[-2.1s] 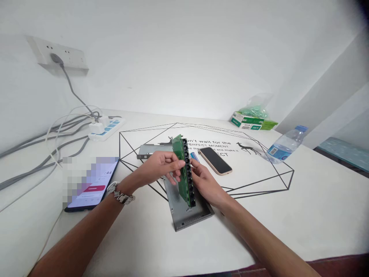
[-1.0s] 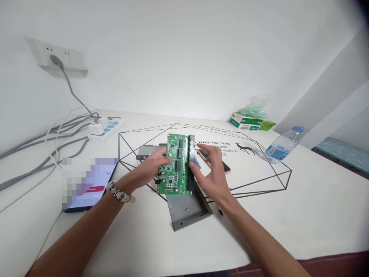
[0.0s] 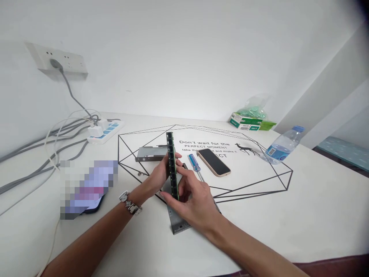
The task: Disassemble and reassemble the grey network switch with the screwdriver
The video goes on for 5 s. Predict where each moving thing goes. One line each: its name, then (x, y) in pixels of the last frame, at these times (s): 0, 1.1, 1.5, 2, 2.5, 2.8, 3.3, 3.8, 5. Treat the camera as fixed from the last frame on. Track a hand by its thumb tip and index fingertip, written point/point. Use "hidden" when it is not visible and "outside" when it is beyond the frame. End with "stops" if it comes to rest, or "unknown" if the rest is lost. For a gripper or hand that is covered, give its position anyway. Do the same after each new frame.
green circuit board: (172, 165) (179, 171) (177, 171) (185, 176) (188, 173) (183, 178) (183, 159) (179, 156) (181, 165)
left hand: (176, 151)/(180, 158) (181, 162)/(182, 149) (182, 176)/(182, 151) (186, 185)/(192, 159) (178, 169)/(179, 141) (185, 172)/(184, 153) (177, 162)/(177, 153) (173, 159)/(174, 151) (173, 164)/(171, 158)
right hand: (165, 192)/(172, 170) (181, 178)/(171, 171) (179, 174)/(173, 167) (186, 163)/(192, 179) (186, 167)/(192, 175) (185, 166)/(189, 175) (191, 162)/(192, 163) (189, 166)/(188, 171) (191, 162)/(188, 168)

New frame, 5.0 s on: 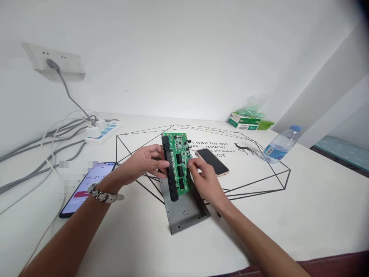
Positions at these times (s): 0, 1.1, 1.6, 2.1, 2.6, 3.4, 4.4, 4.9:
green circuit board: (178, 165) (184, 172) (184, 168) (181, 174) (175, 162) (168, 160) (175, 168) (175, 176)
left hand: (170, 164)/(168, 158) (182, 171)/(176, 173) (182, 182)/(177, 179) (173, 155)/(178, 168) (171, 148)/(177, 157) (165, 143)/(171, 150) (171, 153)/(166, 141) (173, 157)/(170, 136)
right hand: (188, 162)/(185, 168) (181, 165)/(178, 170) (186, 163)/(177, 161) (185, 168)/(175, 151) (185, 170)/(182, 145) (168, 190)/(170, 172) (178, 179)/(174, 176) (177, 188)/(170, 179)

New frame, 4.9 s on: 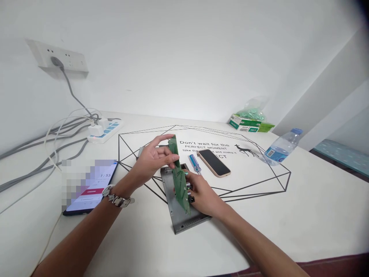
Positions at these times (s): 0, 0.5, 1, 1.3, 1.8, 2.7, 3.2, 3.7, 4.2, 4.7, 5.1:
green circuit board: (179, 176) (183, 179) (173, 176) (172, 179) (189, 172) (189, 179) (179, 174) (174, 194) (175, 199) (179, 199) (182, 197)
left hand: (179, 158)/(175, 136) (169, 143)/(177, 137) (168, 144)/(170, 143) (168, 146)/(166, 147) (168, 143)/(170, 141) (147, 129)/(165, 133) (165, 141)/(170, 146) (168, 162)/(163, 164) (166, 167)/(164, 170) (164, 166)/(161, 170) (165, 165)/(161, 170)
right hand: (182, 188)/(174, 178) (182, 190)/(174, 176) (183, 181)/(185, 177) (182, 178)/(184, 167) (184, 185)/(187, 195) (184, 189)/(178, 200) (181, 173)/(180, 169) (184, 184)/(185, 179) (187, 187)/(189, 185) (189, 188)/(192, 186) (194, 188)/(191, 179)

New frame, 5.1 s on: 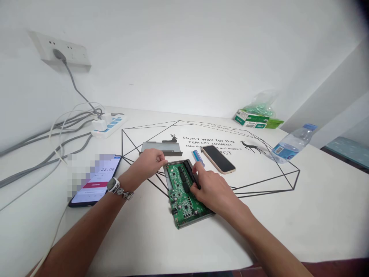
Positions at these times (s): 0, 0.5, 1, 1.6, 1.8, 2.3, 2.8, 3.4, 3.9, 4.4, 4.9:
grey metal switch base tray: (190, 206) (190, 206) (190, 206) (190, 206) (190, 206) (189, 201) (184, 199) stops
blue-handled screwdriver: (198, 159) (198, 159) (198, 159) (198, 159) (198, 159) (198, 159) (198, 159) (198, 159) (206, 152) (242, 147) (241, 148)
left hand: (167, 161)/(163, 165) (168, 161)/(164, 165) (166, 162)/(164, 165) (166, 162)/(164, 165) (165, 162)/(164, 165) (163, 160)/(161, 163) (145, 168)/(146, 168) (150, 163)/(151, 166) (175, 153)/(176, 154) (177, 149)/(176, 153) (177, 149)/(177, 153)
right hand: (197, 185)/(194, 175) (185, 182)/(192, 187) (185, 182)/(190, 187) (184, 182)/(189, 187) (186, 182)/(191, 187) (196, 178)/(195, 169) (191, 180)/(187, 168) (204, 168)/(212, 172) (201, 157)/(209, 162) (217, 145)/(215, 148) (218, 145)/(213, 149)

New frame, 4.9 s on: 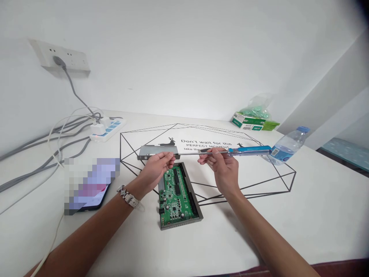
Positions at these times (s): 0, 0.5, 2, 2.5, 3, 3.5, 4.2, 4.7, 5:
blue-handled screwdriver: (234, 152) (232, 150) (191, 134) (187, 133) stops
left hand: (174, 153)/(175, 157) (175, 152)/(176, 156) (175, 165)/(179, 168) (181, 166)/(182, 166) (184, 164)/(183, 169) (185, 163)/(182, 165) stops
right hand: (214, 149)/(209, 152) (215, 147)/(209, 150) (182, 144)/(184, 155) (178, 146)/(183, 156) (180, 153)/(176, 153) (179, 152)/(178, 153) (181, 152)/(183, 153) (181, 153)/(179, 151) (180, 152)/(181, 153)

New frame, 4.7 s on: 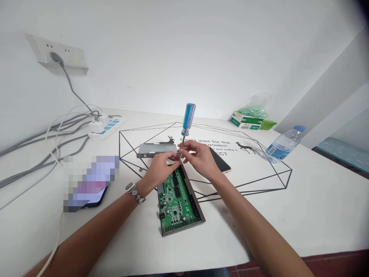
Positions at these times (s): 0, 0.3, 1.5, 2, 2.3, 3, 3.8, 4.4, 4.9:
right hand: (180, 150)/(178, 148) (179, 149)/(180, 150) (179, 150)/(182, 152) (180, 150)/(179, 149) (180, 149)/(183, 151) (179, 148)/(178, 145) (177, 145)/(180, 150) (184, 135)/(181, 135) (183, 134)/(185, 133)

